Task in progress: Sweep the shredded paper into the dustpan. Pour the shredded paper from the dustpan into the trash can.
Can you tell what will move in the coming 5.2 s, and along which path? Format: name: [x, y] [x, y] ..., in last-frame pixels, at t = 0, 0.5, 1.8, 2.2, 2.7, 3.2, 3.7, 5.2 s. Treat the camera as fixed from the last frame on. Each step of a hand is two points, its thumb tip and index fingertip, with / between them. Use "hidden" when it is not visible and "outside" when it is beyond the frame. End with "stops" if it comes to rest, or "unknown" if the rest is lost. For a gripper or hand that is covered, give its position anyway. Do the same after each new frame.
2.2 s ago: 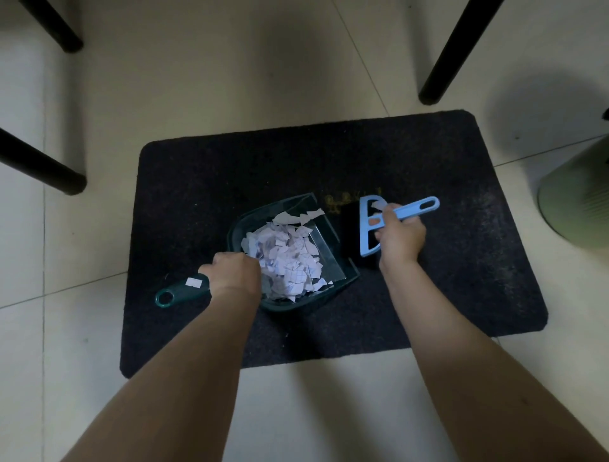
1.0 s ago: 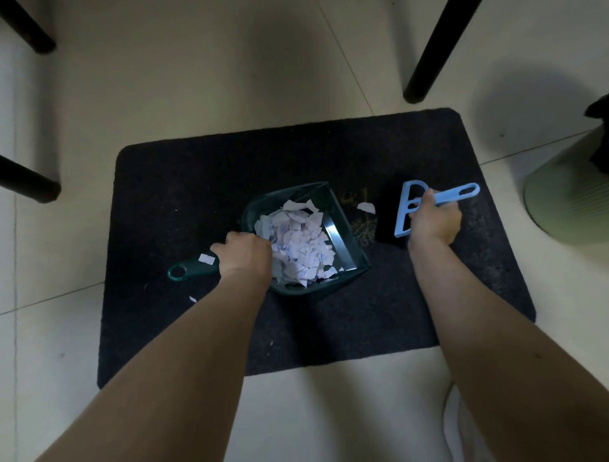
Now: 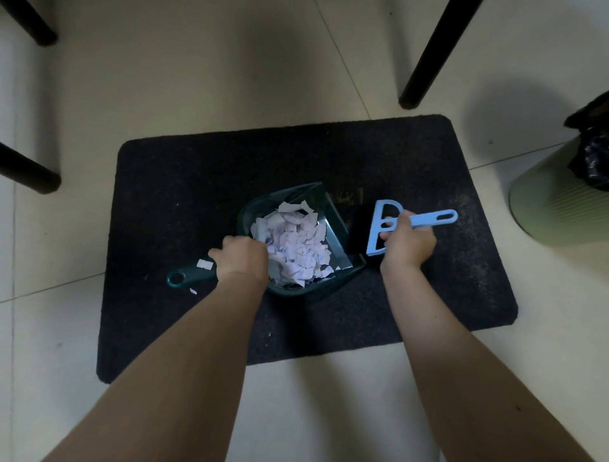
green translucent dustpan: [290, 241] [177, 315] [103, 345] [105, 343] [105, 343] [138, 342] [153, 340] [290, 193]
small blue hand broom: [388, 225] [300, 274] [213, 298] [200, 297] [188, 301] [296, 309] [229, 311] [428, 119]
pile of shredded white paper: [294, 244] [184, 315] [114, 342] [115, 342] [115, 343] [144, 344] [161, 338] [301, 196]
left hand: [239, 264]/[247, 255] [117, 358]/[130, 338] [38, 396]/[58, 376] [39, 395]/[57, 375] [41, 396]/[61, 375] [68, 386]/[87, 367] [99, 385]/[105, 365] [207, 251]/[219, 229]
right hand: [406, 215]/[403, 212] [317, 259]/[312, 260] [227, 280]/[221, 285] [215, 278]/[210, 284] [200, 283]/[198, 286] [307, 292]/[304, 296] [232, 301]/[234, 295] [449, 117]/[444, 111]

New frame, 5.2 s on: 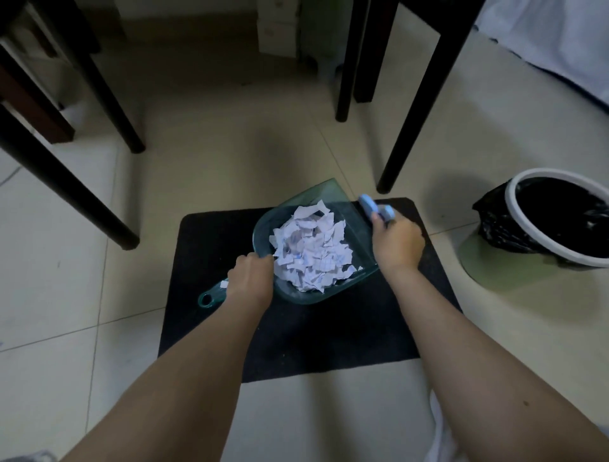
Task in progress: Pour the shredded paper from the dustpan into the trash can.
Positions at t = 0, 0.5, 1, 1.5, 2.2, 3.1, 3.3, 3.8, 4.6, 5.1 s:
green translucent dustpan: [306, 246] [297, 251] [384, 214] [506, 176] [574, 158] [556, 159] [557, 162] [559, 162] [553, 158] [559, 157]
small blue hand broom: [373, 211] [358, 214] [464, 174] [606, 142] outside [603, 174] outside [593, 184] outside [592, 186]
pile of shredded white paper: [312, 248] [301, 254] [380, 218] [485, 188] [553, 170] [540, 174] [546, 174] [541, 176] [548, 182] [546, 180]
left hand: [260, 277]/[265, 266] [246, 288]/[258, 269] [320, 244]/[319, 194] [452, 208]/[443, 194] [524, 151]/[520, 148] [514, 157]/[509, 157] [516, 152]/[515, 147] [518, 152]/[517, 145] [515, 147]/[512, 145] [523, 143]/[521, 137]
right hand: [380, 210]/[381, 207] [367, 210]/[366, 217] [475, 170]/[470, 195] outside/[606, 159] outside outside outside [605, 186]/[600, 195] outside [607, 185]/[594, 196]

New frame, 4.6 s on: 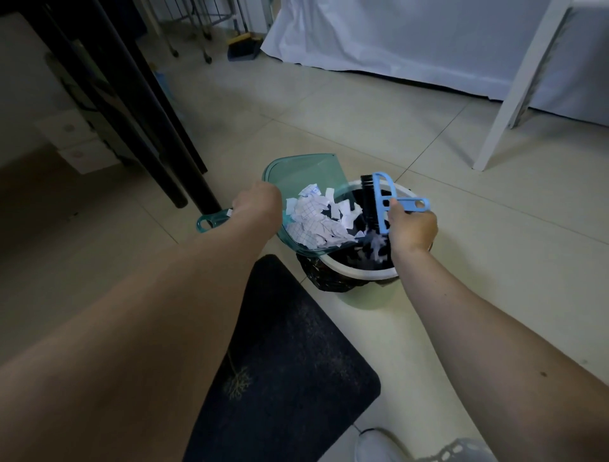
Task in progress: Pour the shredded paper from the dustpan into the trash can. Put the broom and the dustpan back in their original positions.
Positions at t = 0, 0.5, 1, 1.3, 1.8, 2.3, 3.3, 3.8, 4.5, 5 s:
green translucent dustpan: [304, 202] [306, 200] [305, 197] [303, 198] [303, 198] [304, 197] [294, 203] [266, 210] [162, 269] [24, 379]
small blue hand broom: [385, 203] [352, 208] [334, 205] [376, 201] [368, 212] [342, 211] [381, 197] [340, 181] [144, 287] outside
pile of shredded white paper: [322, 218] [317, 219] [312, 223] [340, 226] [361, 258] [361, 258] [361, 258] hidden hidden hidden
left hand: [260, 213]/[263, 207] [262, 208]/[264, 197] [261, 206]/[265, 200] [258, 204]/[262, 196] [259, 203]/[260, 189] [260, 201]/[261, 186] [264, 233]/[261, 233] [242, 248]/[238, 246] [131, 347]/[115, 338] outside
right hand: [394, 199]/[391, 213] [360, 203]/[360, 214] [342, 200]/[342, 210] [385, 198]/[381, 213] [377, 205]/[376, 222] [354, 206]/[353, 214] [399, 186]/[385, 215] [367, 167]/[349, 193] [167, 288]/[153, 292] outside

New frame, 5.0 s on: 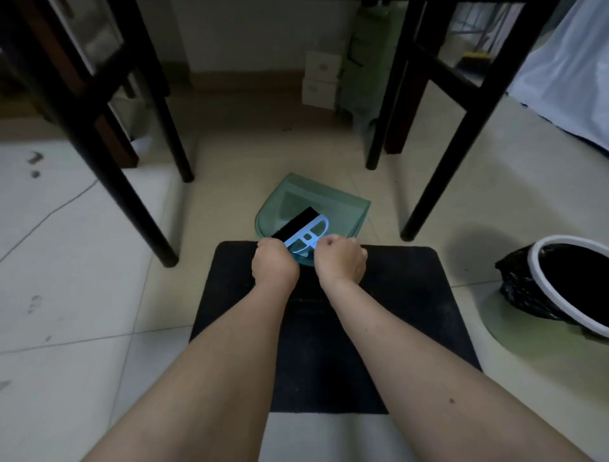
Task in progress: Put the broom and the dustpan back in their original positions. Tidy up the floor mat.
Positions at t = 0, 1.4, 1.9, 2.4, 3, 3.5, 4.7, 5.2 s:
green translucent dustpan: [309, 217] [129, 339] stops
small blue hand broom: [305, 232] [138, 341] stops
black floor mat: [324, 324] [324, 324] [324, 324] [324, 324] [324, 318] [321, 321] [300, 325] [298, 313]
left hand: [287, 263]/[273, 255] [115, 382]/[100, 380] [128, 366]/[115, 348] [260, 355]/[252, 336] [277, 366]/[247, 347] [275, 373]/[243, 355] [262, 376]/[223, 361] [263, 361]/[225, 347]
right hand: [332, 236]/[322, 243] [204, 332]/[200, 341] [226, 329]/[222, 342] [321, 334]/[334, 330] [369, 349]/[389, 350] [363, 349]/[381, 346] [345, 341]/[363, 337] [342, 331]/[359, 326]

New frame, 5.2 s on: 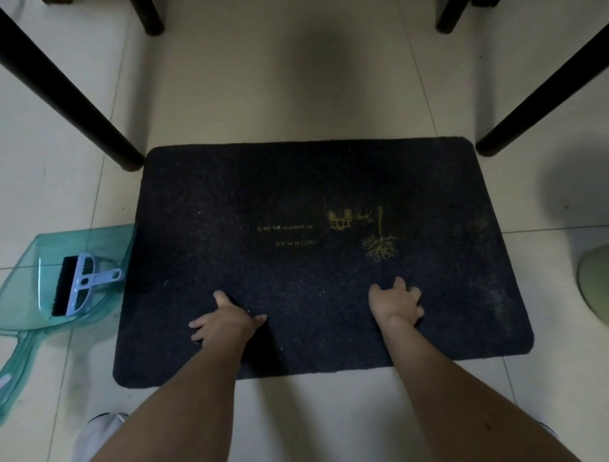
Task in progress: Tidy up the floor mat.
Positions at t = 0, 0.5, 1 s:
right hand: [379, 283]/[402, 277] [378, 285]/[400, 275] [370, 293]/[395, 277]

